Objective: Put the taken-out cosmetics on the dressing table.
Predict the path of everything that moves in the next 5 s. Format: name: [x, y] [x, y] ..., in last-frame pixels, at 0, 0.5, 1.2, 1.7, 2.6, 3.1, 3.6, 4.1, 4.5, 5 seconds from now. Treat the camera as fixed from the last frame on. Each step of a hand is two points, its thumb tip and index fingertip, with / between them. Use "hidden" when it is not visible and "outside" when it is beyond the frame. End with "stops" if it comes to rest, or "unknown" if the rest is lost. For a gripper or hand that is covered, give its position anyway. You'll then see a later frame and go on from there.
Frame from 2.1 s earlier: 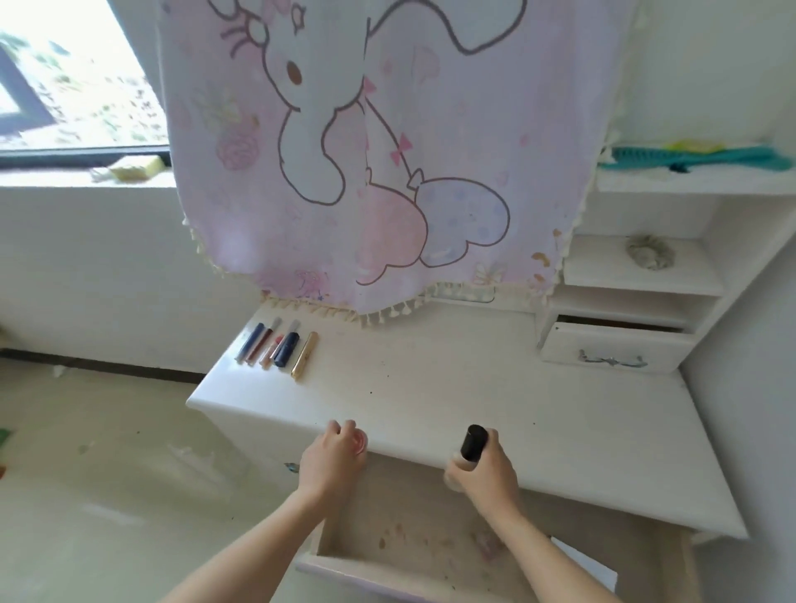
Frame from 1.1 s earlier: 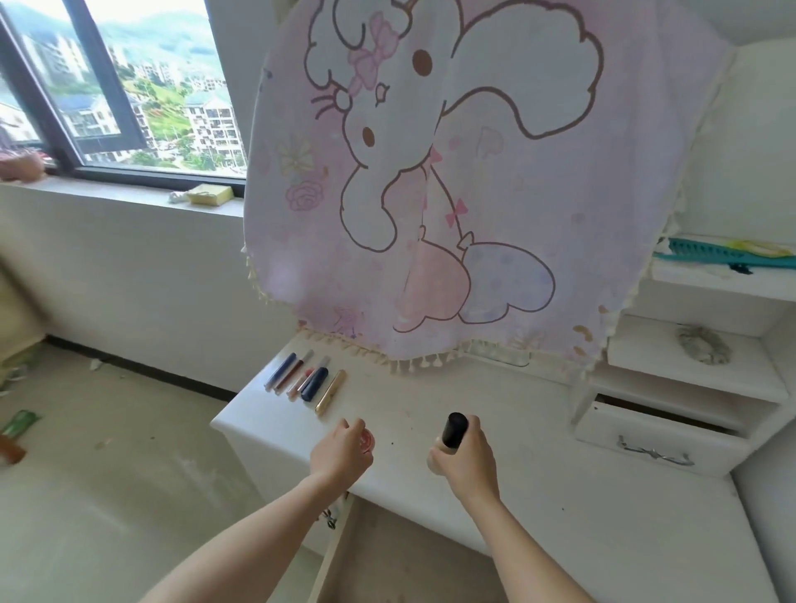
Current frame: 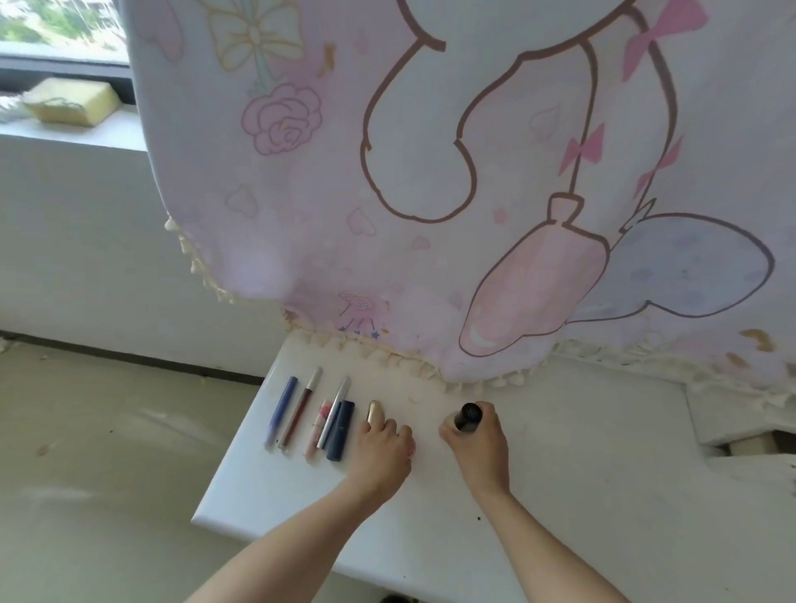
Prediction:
small clear square eyeshadow compact: outside outside outside outside outside outside [494, 521] [488, 486] [484, 492] [484, 492]
gray-purple rectangular palette: outside outside outside outside outside outside [629, 562] [601, 511] [607, 515] [607, 515]
left hand: [396, 498]/[394, 470] [425, 495]/[413, 453] outside outside outside outside [513, 560]/[485, 505] [499, 510]/[476, 467] [511, 556]/[488, 524] outside
right hand: [446, 422]/[462, 416] [472, 467]/[500, 431] outside outside outside outside [606, 587]/[596, 503] [582, 528]/[573, 466] outside/[612, 571] outside

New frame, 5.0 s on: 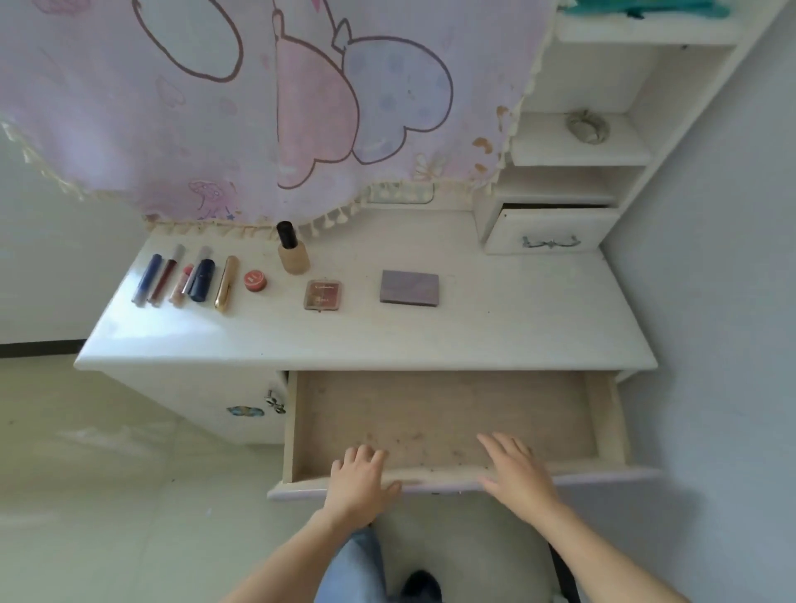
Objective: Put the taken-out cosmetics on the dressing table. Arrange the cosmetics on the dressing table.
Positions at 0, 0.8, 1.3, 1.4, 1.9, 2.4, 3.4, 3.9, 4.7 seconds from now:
wide drawer with lilac front: [454, 429] [459, 433] [461, 431] [463, 428] [465, 425] [463, 386] [463, 377] [463, 377] hidden
left hand: [396, 475]/[386, 448] [399, 506]/[395, 494] [403, 472]/[385, 494] [403, 472]/[387, 486] [399, 458]/[375, 464] [381, 381]/[356, 343] [267, 342]/[250, 329] [124, 301]/[115, 294] [138, 292]/[131, 290]
right hand: [477, 469]/[474, 424] [509, 486]/[488, 464] [518, 498]/[487, 465] [517, 525]/[498, 491] [510, 491]/[519, 471] [494, 380]/[523, 339] [404, 318]/[414, 292] [221, 267]/[235, 244] [143, 247]/[160, 240]

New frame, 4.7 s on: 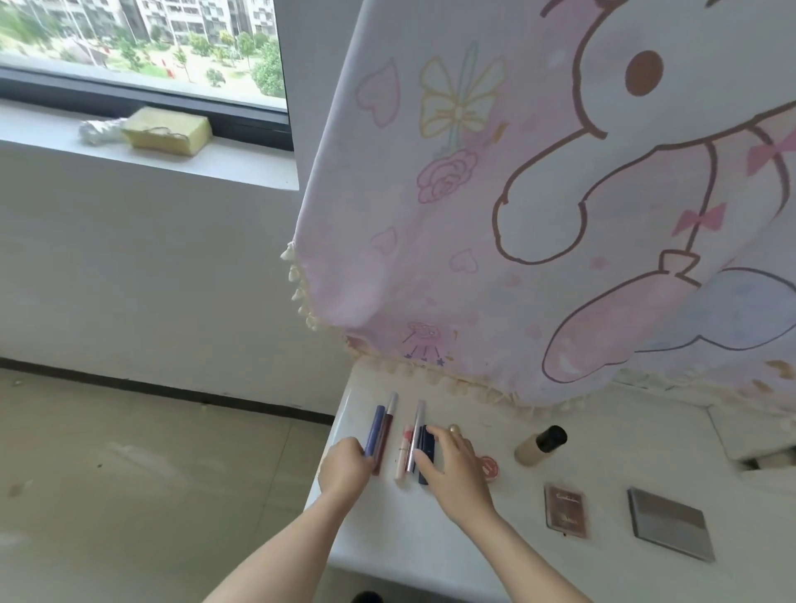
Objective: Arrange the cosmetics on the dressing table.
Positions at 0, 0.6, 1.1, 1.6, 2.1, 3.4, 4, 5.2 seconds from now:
periwinkle blue cosmetic pen: [374, 433] [416, 405] [442, 370] [491, 376] [484, 386] [419, 397] [369, 432] [365, 441]
periwinkle blue pen cap: hidden hidden hidden hidden [558, 388] [496, 374] [416, 393] [381, 405]
left hand: [362, 459]/[362, 463] [391, 430]/[400, 429] [409, 371]/[417, 362] [454, 382]/[450, 390] [452, 389]/[448, 391] [397, 408]/[399, 409] [353, 448]/[363, 461] [367, 487]/[357, 474]
right hand: [416, 443]/[420, 424] [441, 359]/[434, 364] [486, 358]/[485, 355] [528, 344]/[536, 356] [527, 377]/[531, 369] [479, 369]/[477, 362] [428, 385]/[417, 363] [395, 393]/[398, 394]

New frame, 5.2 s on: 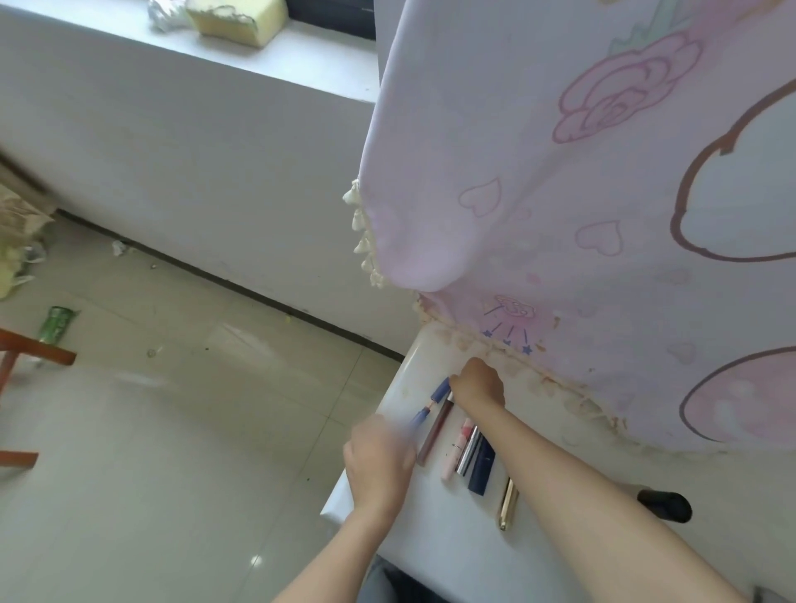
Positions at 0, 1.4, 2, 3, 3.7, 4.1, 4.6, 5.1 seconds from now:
maroon lip pencil: [435, 430] [473, 438] [446, 458] [435, 428] [438, 418] [428, 432] [433, 438] [430, 432]
silver lip pencil cap: hidden [546, 472] [537, 533] [511, 513] [528, 462] [497, 440] [464, 419] [452, 403]
left hand: [410, 470]/[401, 457] [453, 475]/[453, 461] [415, 502]/[413, 561] [398, 486]/[405, 492] [409, 488]/[422, 486] [410, 486]/[414, 501] [427, 481]/[417, 474] [415, 490]/[416, 496]
right hand: [462, 376]/[466, 376] [554, 430]/[553, 457] [553, 459]/[562, 522] [512, 469]/[508, 497] [530, 443]/[524, 440] [506, 432]/[489, 419] [482, 407]/[461, 396] [473, 395]/[450, 372]

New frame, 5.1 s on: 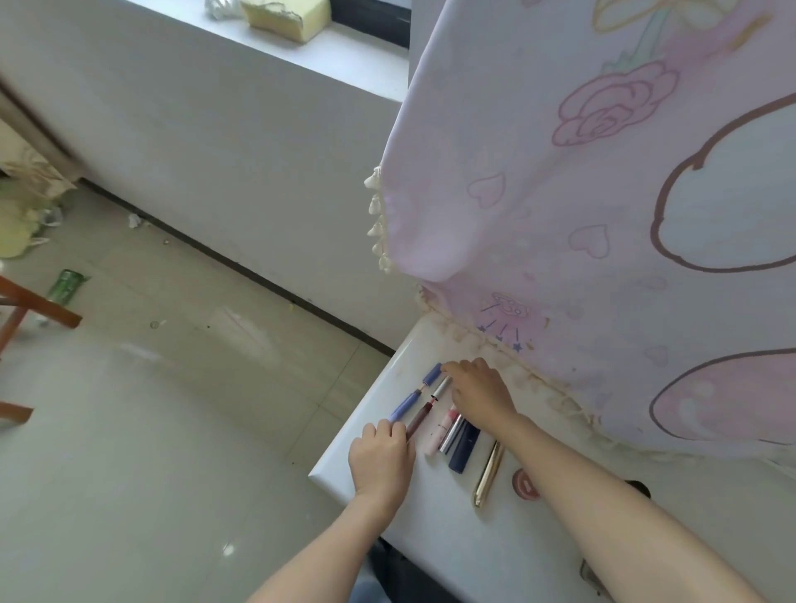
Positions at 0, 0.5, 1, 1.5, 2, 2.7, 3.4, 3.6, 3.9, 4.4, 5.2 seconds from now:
slim pink lipstick: [440, 431] [440, 431] [461, 427] [473, 423] [484, 459] [446, 472] [547, 443] [556, 443] [515, 436] [498, 455] [455, 439]
pink lipstick cap: hidden hidden hidden hidden hidden hidden [380, 497] [326, 464] [348, 443] [406, 463] [417, 463]
left hand: [399, 463]/[399, 468] [441, 490]/[433, 479] [444, 452]/[440, 457] [452, 437]/[448, 425] [462, 475]/[461, 454] [420, 474]/[422, 466] [393, 492]/[383, 513] [338, 460]/[342, 474] [363, 438]/[361, 436] [414, 452]/[415, 465] [420, 446]/[412, 449]
right hand: [462, 382]/[443, 359] [473, 391]/[462, 388] [463, 380]/[477, 417] [489, 386]/[515, 431] [497, 423]/[511, 454] [443, 440]/[457, 488] [545, 423]/[558, 458] [573, 409]/[598, 455] [523, 408]/[535, 445] [495, 456]/[496, 461] [452, 442]/[450, 461]

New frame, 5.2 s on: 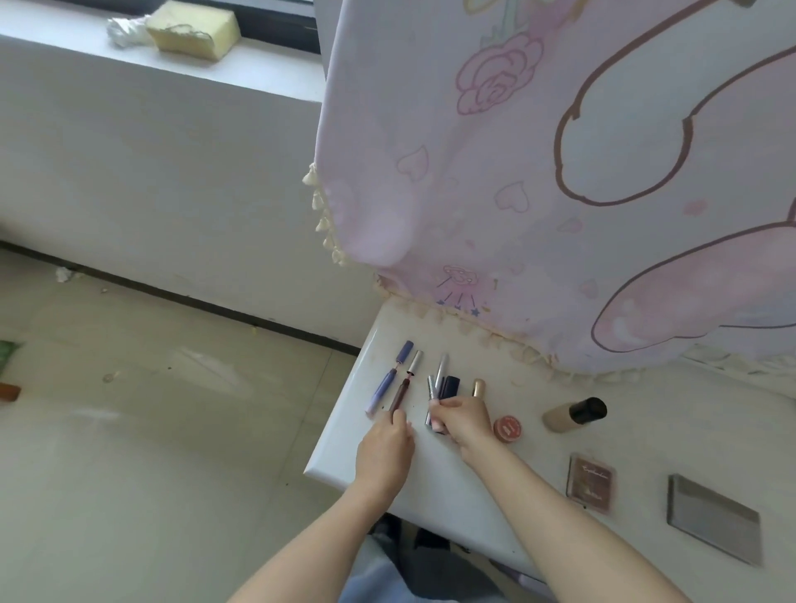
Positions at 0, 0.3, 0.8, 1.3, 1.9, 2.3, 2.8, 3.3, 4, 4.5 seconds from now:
slim pink lipstick: [434, 403] [422, 398] [410, 405] [410, 405] [410, 405] hidden hidden hidden hidden hidden
pink lipstick cap: [404, 431] [408, 432] [402, 438] [400, 439] [401, 449] hidden hidden hidden hidden hidden
slim silver cosmetic pen: [440, 379] [440, 379] [440, 379] [437, 389] [447, 383] [505, 367] [487, 366] [472, 379] [491, 402] [496, 408]
left hand: [404, 417]/[397, 423] [407, 456]/[394, 458] [404, 487]/[387, 478] [400, 486]/[383, 476] [395, 428]/[392, 412] [476, 377]/[474, 368] [455, 389]/[436, 398] [441, 402]/[421, 414] [460, 425]/[442, 436] [465, 444]/[450, 454]
right hand: [433, 408]/[434, 422] [420, 410]/[418, 415] [434, 399]/[425, 405] [439, 396]/[437, 407] [455, 385]/[462, 395] [526, 363]/[540, 395] [514, 368]/[509, 335] [503, 364]/[510, 394] [516, 386]/[544, 422] [533, 420]/[533, 422]

